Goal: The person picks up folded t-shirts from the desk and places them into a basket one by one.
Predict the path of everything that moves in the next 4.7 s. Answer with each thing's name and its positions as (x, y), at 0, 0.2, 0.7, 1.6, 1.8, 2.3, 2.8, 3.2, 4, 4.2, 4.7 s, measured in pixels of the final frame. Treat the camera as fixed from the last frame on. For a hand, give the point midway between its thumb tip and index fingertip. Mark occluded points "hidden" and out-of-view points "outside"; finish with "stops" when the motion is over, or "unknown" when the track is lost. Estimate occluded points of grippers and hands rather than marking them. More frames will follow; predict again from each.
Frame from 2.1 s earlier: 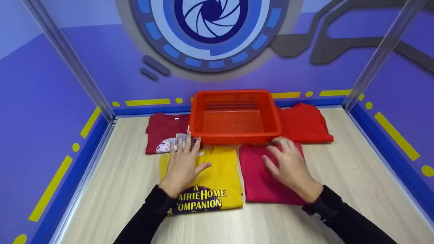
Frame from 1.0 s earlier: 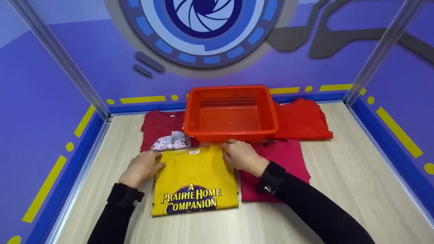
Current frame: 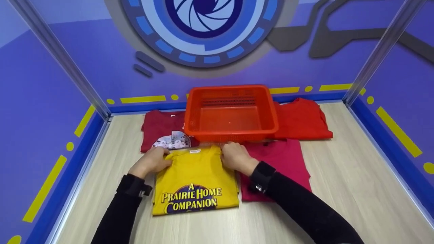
yellow printed t-shirt: (196, 180) (196, 180) (197, 174) (213, 139) (220, 133) (231, 119) stops
left hand: (174, 160) (175, 161) (173, 153) (181, 128) (186, 122) (197, 103) (205, 99) (204, 107) (209, 116) (210, 117) (210, 111)
right hand: (226, 158) (227, 157) (230, 154) (254, 125) (262, 116) (272, 100) (266, 98) (264, 109) (260, 116) (259, 117) (260, 109)

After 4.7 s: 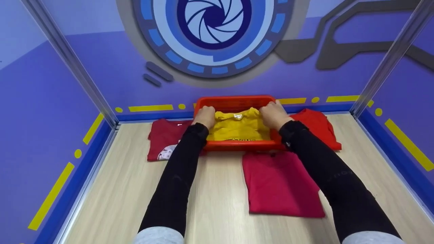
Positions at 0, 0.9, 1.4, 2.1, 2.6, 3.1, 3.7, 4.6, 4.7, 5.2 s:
pink t-shirt: (282, 184) (282, 184) (282, 184) (282, 184) (282, 183) (268, 182) (245, 186) stops
left hand: (217, 121) (218, 134) (220, 138) (250, 153) (262, 185) (249, 184) (230, 185) (220, 166) (221, 167) (223, 169)
right hand: (267, 120) (259, 135) (257, 142) (267, 145) (293, 175) (280, 175) (261, 178) (268, 161) stops

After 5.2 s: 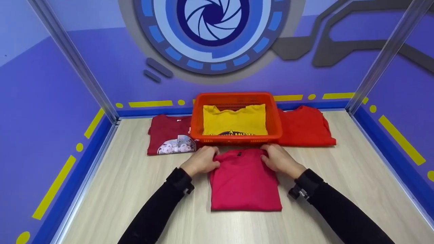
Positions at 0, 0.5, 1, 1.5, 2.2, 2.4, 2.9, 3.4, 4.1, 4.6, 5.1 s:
pink t-shirt: (244, 180) (243, 178) (241, 171) (239, 148) (237, 122) (236, 121) (234, 129) (234, 129) (235, 125) (235, 122) (236, 120)
left hand: (220, 163) (219, 161) (216, 155) (211, 137) (209, 105) (210, 103) (212, 113) (212, 120) (213, 119) (213, 117) (215, 111)
right hand: (263, 156) (265, 154) (268, 150) (272, 133) (268, 102) (264, 99) (259, 112) (261, 121) (262, 117) (261, 114) (260, 110)

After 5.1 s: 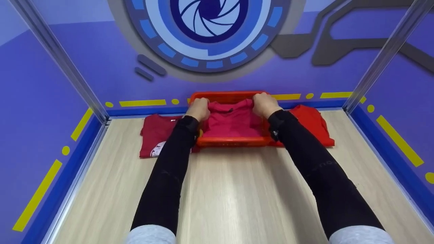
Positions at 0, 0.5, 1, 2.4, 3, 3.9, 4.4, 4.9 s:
bright red t-shirt: (309, 124) (309, 124) (309, 124) (309, 124) (303, 129) (305, 151) (307, 154) (303, 173)
left hand: (211, 111) (220, 124) (222, 130) (237, 174) (253, 169) (286, 169) (287, 163) (282, 184)
right hand: (258, 109) (252, 124) (250, 132) (295, 129) (298, 134) (306, 159) (311, 154) (311, 175)

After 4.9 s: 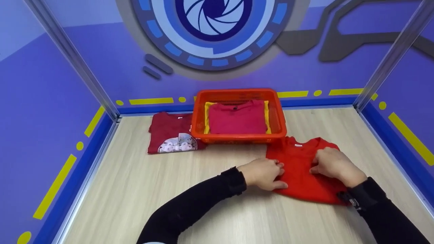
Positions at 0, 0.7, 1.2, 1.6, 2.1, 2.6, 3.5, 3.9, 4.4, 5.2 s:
bright red t-shirt: (305, 169) (270, 180) (248, 177) (250, 178) (251, 177) (251, 178) (249, 176) (247, 166) (243, 143) (240, 121)
left hand: (287, 181) (248, 193) (230, 185) (226, 161) (232, 159) (236, 159) (234, 160) (229, 152) (226, 134) (223, 104)
right hand: (317, 173) (285, 183) (264, 177) (277, 153) (272, 155) (271, 157) (278, 157) (280, 149) (282, 129) (271, 101)

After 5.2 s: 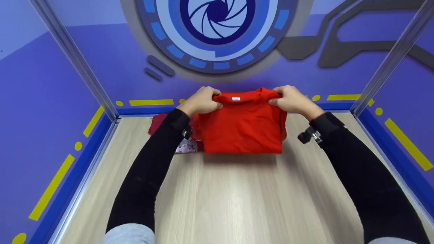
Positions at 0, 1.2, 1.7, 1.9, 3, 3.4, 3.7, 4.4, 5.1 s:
left hand: (224, 107) (220, 113) (221, 110) (221, 109) (222, 107) (219, 118) (220, 118) (225, 139) (224, 129)
right hand: (272, 105) (259, 115) (260, 113) (260, 112) (264, 108) (257, 119) (258, 126) (258, 139) (258, 132)

